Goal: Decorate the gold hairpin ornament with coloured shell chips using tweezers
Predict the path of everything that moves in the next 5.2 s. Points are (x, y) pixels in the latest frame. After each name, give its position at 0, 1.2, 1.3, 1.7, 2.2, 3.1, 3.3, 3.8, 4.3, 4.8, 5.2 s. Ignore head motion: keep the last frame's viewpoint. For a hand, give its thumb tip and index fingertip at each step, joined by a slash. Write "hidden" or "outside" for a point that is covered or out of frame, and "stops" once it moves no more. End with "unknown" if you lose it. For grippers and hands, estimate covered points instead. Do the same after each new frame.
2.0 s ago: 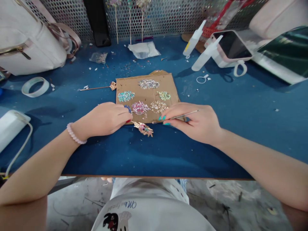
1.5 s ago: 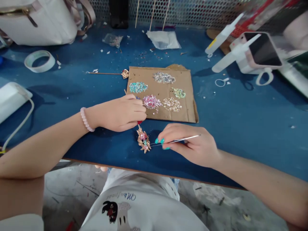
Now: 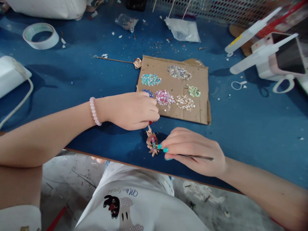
metal tweezers: (185, 155) (187, 155) (186, 155) (185, 157) (185, 157) (236, 90) (229, 92) (224, 94) (222, 94) stops
right hand: (166, 155)/(165, 156) (168, 154)/(167, 156) (168, 154)/(167, 156) (167, 155)/(166, 156) (166, 154)/(165, 156) (212, 94)/(211, 92) (208, 96)/(206, 96) (210, 96)/(205, 99) (208, 96)/(203, 99) (206, 97)/(202, 99) (205, 97)/(201, 100)

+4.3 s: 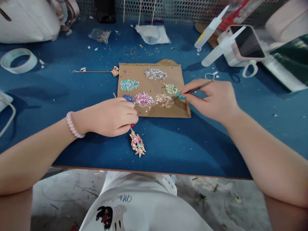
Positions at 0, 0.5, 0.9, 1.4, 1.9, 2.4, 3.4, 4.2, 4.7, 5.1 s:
metal tweezers: (193, 90) (193, 91) (192, 92) (193, 92) (192, 95) (188, 102) (187, 101) stops
right hand: (182, 94)/(178, 97) (181, 95)/(177, 98) (180, 95)/(177, 99) (181, 95)/(178, 99) (180, 98)/(176, 102) (173, 105)/(172, 108) (176, 104)/(174, 108) (176, 104)/(173, 108) (175, 103)/(171, 107) (174, 104)/(170, 107)

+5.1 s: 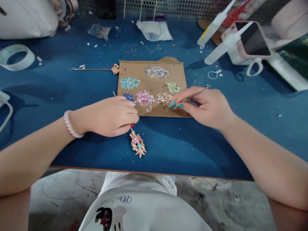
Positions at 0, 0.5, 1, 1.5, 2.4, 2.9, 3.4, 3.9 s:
metal tweezers: (188, 98) (188, 98) (186, 119) (165, 148) (164, 153) (163, 154) (162, 153) (167, 153)
right hand: (175, 103)/(172, 106) (176, 103)/(172, 107) (171, 126)/(170, 129) (151, 152)/(150, 157) (150, 157)/(149, 158) (149, 157)/(149, 160) (149, 155)/(147, 159) (152, 153)/(150, 158)

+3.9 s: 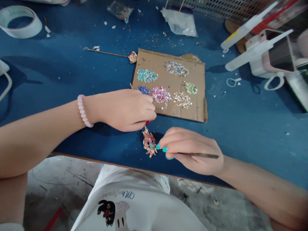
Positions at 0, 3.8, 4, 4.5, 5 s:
gold hairpin with pink and teal decorated ornament: (149, 141) (156, 143) (156, 143) (155, 141) (157, 136)
metal tweezers: (188, 154) (181, 127) (180, 127) (184, 125) (193, 128)
left hand: (148, 123)/(139, 125) (100, 189)/(85, 195) (104, 192)/(89, 204) (134, 123)/(130, 128) (141, 116)/(131, 120)
right hand: (169, 153)/(166, 157) (173, 131)/(169, 131) (172, 130)/(169, 131) (176, 128)/(172, 130) (185, 129)/(188, 131)

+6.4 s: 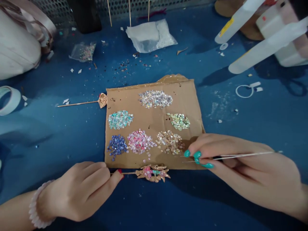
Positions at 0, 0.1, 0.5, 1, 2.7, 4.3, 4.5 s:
gold hairpin with pink and teal decorated ornament: (150, 179) (150, 176) (152, 173) (156, 172) (150, 171) hidden (150, 170)
metal tweezers: (229, 157) (227, 155) (227, 156) (231, 159) (223, 150) (215, 144) (215, 145)
right hand: (199, 155)/(196, 161) (199, 156)/(196, 161) (199, 157)/(197, 160) (202, 156)/(198, 163) (195, 142)/(194, 150) (192, 140)/(185, 147) (190, 140)/(183, 146)

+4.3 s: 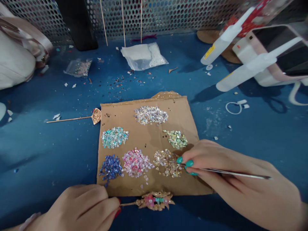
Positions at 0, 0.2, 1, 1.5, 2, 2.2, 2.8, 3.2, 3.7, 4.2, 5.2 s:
metal tweezers: (220, 171) (220, 172) (226, 178) (224, 178) (220, 176) (219, 177) (221, 177) (222, 177) (225, 177) outside outside
right hand: (194, 163)/(188, 173) (192, 163)/(186, 172) (194, 167)/(190, 177) (195, 167)/(192, 177) (193, 165)/(187, 177) (194, 165)/(186, 177) (193, 165)/(188, 178) (193, 167)/(187, 179) (197, 168)/(190, 180) (200, 206)/(196, 224) (199, 224)/(185, 224)

